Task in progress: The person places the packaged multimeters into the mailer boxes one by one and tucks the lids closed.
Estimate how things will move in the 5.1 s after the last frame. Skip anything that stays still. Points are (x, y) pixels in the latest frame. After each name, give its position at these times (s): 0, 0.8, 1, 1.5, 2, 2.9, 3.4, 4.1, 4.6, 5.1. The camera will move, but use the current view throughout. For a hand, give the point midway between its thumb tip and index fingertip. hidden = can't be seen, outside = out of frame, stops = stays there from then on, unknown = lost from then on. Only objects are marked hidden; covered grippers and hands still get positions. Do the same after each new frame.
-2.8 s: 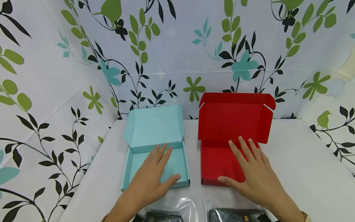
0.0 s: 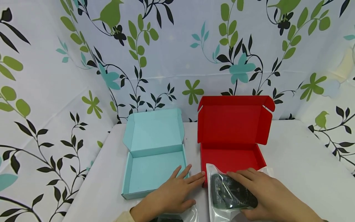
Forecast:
red mailer box: (233, 145) (233, 145) (233, 145) (233, 145) (233, 145) (233, 145) (233, 145) (235, 147) (237, 149) (238, 153)
bagged dark green multimeter: (235, 192) (232, 166) (230, 166) (227, 167) (229, 168) (234, 170) (238, 172) stops
left hand: (198, 189) (197, 197) (196, 198) (196, 199) (196, 201) (198, 199) (192, 156) (197, 144) (201, 148) (201, 153)
right hand: (228, 195) (223, 168) (221, 168) (217, 168) (217, 169) (224, 161) (271, 130) (260, 131) (262, 139) (266, 148)

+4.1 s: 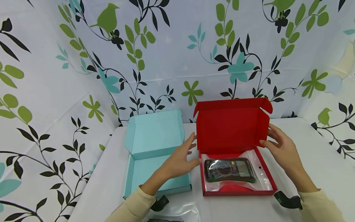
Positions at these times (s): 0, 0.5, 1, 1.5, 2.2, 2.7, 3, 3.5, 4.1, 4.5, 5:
red mailer box: (232, 147) (234, 150) (235, 153) (237, 159) (236, 165) (236, 168) (236, 169) (236, 171) (236, 173) stops
left hand: (196, 145) (199, 149) (199, 154) (198, 157) (205, 165) (204, 171) (206, 178) (204, 189) (203, 202) (205, 207) (202, 202)
right hand: (260, 130) (261, 138) (266, 147) (271, 154) (273, 160) (292, 164) (287, 172) (278, 179) (270, 190) (273, 192) (272, 194)

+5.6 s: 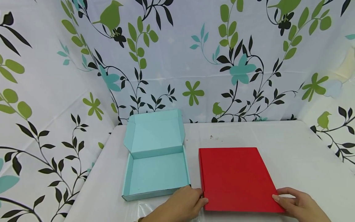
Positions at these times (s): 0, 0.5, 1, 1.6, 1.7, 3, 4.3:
left hand: (202, 203) (202, 204) (203, 204) (202, 204) (202, 204) (202, 200) (207, 188)

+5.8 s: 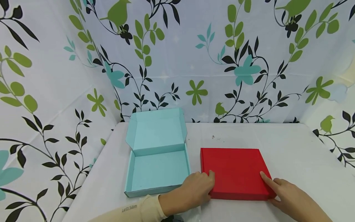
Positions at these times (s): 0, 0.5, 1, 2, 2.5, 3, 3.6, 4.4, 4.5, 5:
light blue mailer box: (158, 153) (158, 153) (158, 153) (158, 153) (158, 153) (158, 155) (159, 156) (163, 159) stops
bagged black multimeter: hidden hidden (166, 217) (162, 219) (161, 221) outside (162, 219) (170, 196) (170, 196) (168, 190)
left hand: (209, 187) (208, 186) (162, 160) (127, 171) (128, 173) (127, 175) (128, 179) (131, 185) (131, 185) (131, 182)
right hand: (262, 189) (260, 190) (207, 199) outside outside outside (160, 221) (171, 196) (170, 195) (168, 189)

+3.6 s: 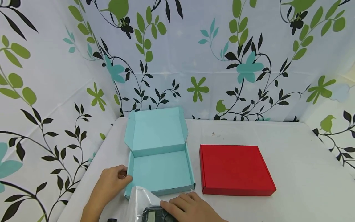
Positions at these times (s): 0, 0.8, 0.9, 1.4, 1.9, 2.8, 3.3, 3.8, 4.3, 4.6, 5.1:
bagged black multimeter: (162, 215) (170, 193) (170, 192) (168, 187) (166, 182) (165, 178) stops
right hand: (159, 216) (170, 192) (170, 191) (168, 186) (166, 182) (165, 177) (164, 176) (164, 174) (165, 173) (164, 174) (164, 176)

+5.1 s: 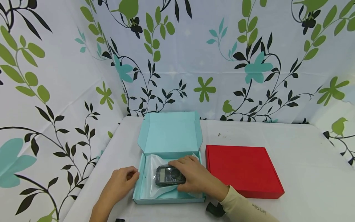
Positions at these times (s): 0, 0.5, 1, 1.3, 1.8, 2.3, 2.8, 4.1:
left hand: (138, 174) (138, 173) (138, 173) (138, 173) (138, 173) (138, 173) (135, 158) (140, 153)
right hand: (170, 175) (170, 176) (171, 176) (171, 176) (172, 177) (175, 169) (190, 148) (193, 145)

